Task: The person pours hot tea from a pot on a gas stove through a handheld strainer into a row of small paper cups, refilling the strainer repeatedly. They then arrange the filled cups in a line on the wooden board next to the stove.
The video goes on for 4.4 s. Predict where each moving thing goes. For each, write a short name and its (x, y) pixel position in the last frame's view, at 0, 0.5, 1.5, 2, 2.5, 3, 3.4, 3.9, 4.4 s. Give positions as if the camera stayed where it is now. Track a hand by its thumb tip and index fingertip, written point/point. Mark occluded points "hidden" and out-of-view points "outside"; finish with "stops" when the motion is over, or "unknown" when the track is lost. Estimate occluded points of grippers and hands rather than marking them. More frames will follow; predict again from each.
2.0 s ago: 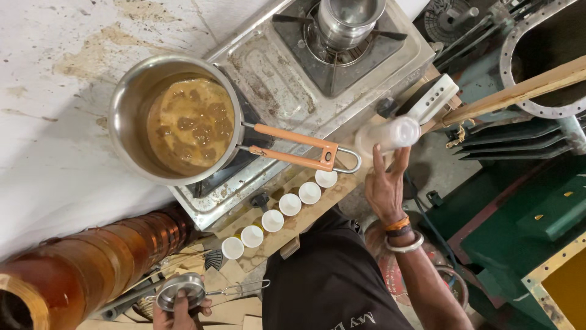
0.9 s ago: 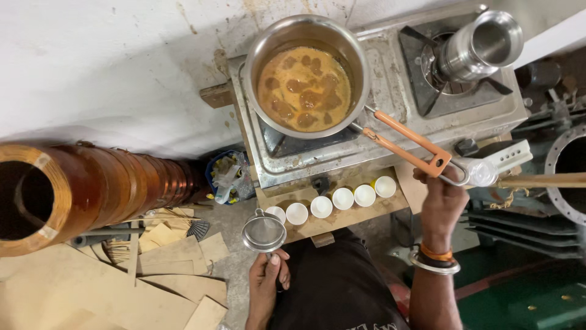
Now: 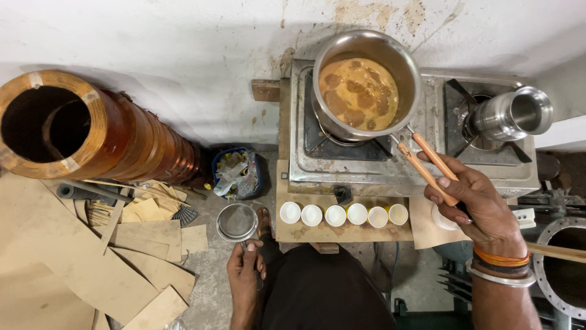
left hand: (250, 244)/(259, 246) (242, 249)/(253, 252) (258, 238)/(267, 241) (255, 236)/(263, 236) (253, 239)/(261, 239) (261, 263)/(263, 249) (270, 264)/(280, 262) (278, 248)/(292, 252) (291, 257)/(300, 257)
right hand: (441, 177)/(421, 156) (479, 198)/(458, 171) (452, 187)/(426, 170) (369, 212)/(367, 203) (345, 208)/(357, 202) (457, 159)/(424, 153) (437, 187)/(416, 169) (412, 306)/(409, 265) outside/(384, 300)

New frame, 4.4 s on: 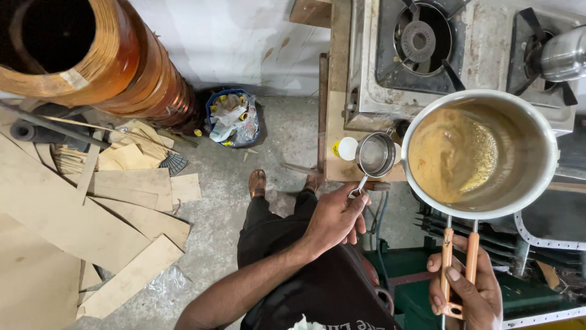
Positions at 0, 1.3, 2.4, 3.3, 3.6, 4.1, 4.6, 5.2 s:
right hand: (451, 271)/(452, 237) (432, 260)/(441, 229) (434, 262)/(444, 232) (438, 261)/(449, 231) (440, 260)/(451, 230) (441, 261)/(452, 230) (446, 263)/(453, 231) (466, 265)/(467, 231)

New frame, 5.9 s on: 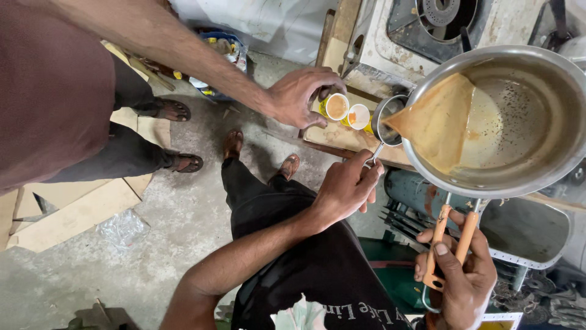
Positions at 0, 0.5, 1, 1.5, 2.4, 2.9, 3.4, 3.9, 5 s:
right hand: (440, 243)/(453, 214) (440, 242)/(454, 211) (444, 242)/(458, 212) (447, 243)/(462, 212) (449, 243)/(461, 214) (448, 243)/(462, 213) (448, 244)/(463, 215) (453, 247)/(465, 218) (454, 245)/(465, 218)

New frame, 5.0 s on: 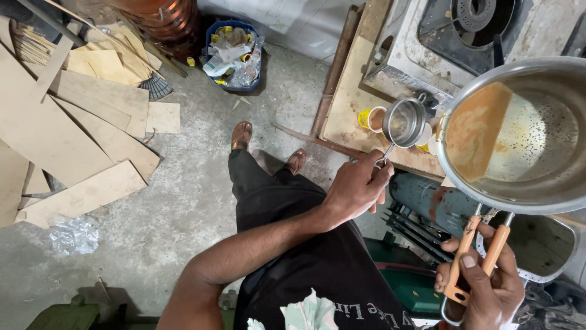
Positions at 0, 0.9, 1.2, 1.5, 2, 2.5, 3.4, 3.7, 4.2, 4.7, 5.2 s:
left hand: (392, 169)/(388, 170) (408, 170)/(405, 175) (414, 175)/(413, 179) (415, 176)/(414, 181) (417, 176)/(413, 182) (420, 179)/(416, 184) (422, 182)/(417, 186) (420, 180)/(416, 183) (419, 183)/(416, 184) (420, 183)/(416, 185) (442, 187)/(437, 189)
right hand: (466, 254)/(478, 227) (464, 253)/(479, 226) (469, 255)/(485, 226) (468, 257)/(486, 230) (476, 258)/(494, 231) (480, 261)/(496, 234) (484, 263)/(497, 236) (486, 264)/(500, 237) (487, 265)/(500, 238) stops

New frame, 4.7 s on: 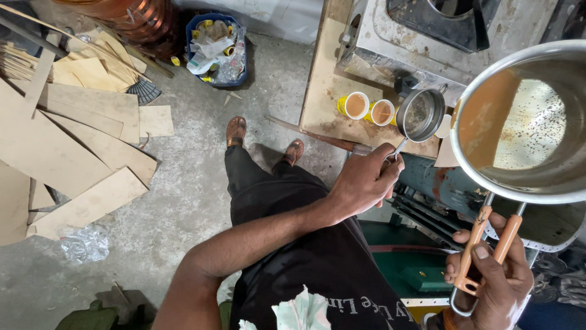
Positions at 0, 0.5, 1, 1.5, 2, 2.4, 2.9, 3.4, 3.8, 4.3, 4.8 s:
left hand: (401, 167)/(399, 168) (425, 169)/(421, 171) (429, 171)/(426, 172) (425, 169)/(423, 169) (428, 170)/(426, 171) (428, 169)/(425, 173) (432, 171)/(428, 173) (430, 173)/(427, 173) (434, 173)/(430, 173) (438, 175)/(435, 175) (443, 178)/(439, 179)
right hand: (478, 244)/(491, 216) (477, 245)/(494, 218) (479, 247)/(501, 220) (487, 247)/(509, 221) (488, 248)/(510, 221) (487, 248)/(509, 222) (494, 251)/(511, 227) (491, 251)/(508, 225) (493, 250)/(509, 226) (493, 250)/(513, 226) (492, 255)/(514, 229)

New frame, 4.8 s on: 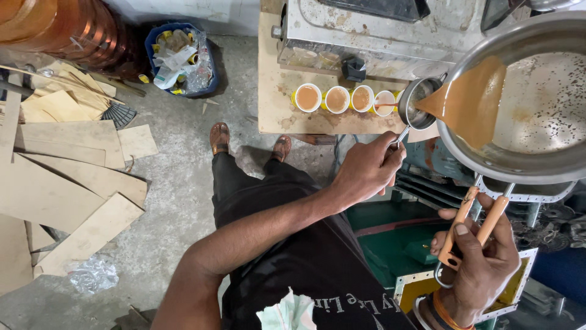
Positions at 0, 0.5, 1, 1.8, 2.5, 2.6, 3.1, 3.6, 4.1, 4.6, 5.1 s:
left hand: (403, 155)/(401, 156) (406, 156)/(404, 158) (410, 158)/(409, 158) (416, 156)/(413, 158) (415, 155)/(412, 158) (418, 155)/(415, 157) (431, 150)/(428, 150) stops
right hand: (460, 225)/(479, 195) (466, 226)/(485, 200) (472, 229)/(491, 202) (483, 230)/(499, 206) (479, 229)/(493, 206) (479, 230)/(493, 204) (476, 221)/(497, 196) (482, 220)/(502, 196) (488, 223)/(508, 198) stops

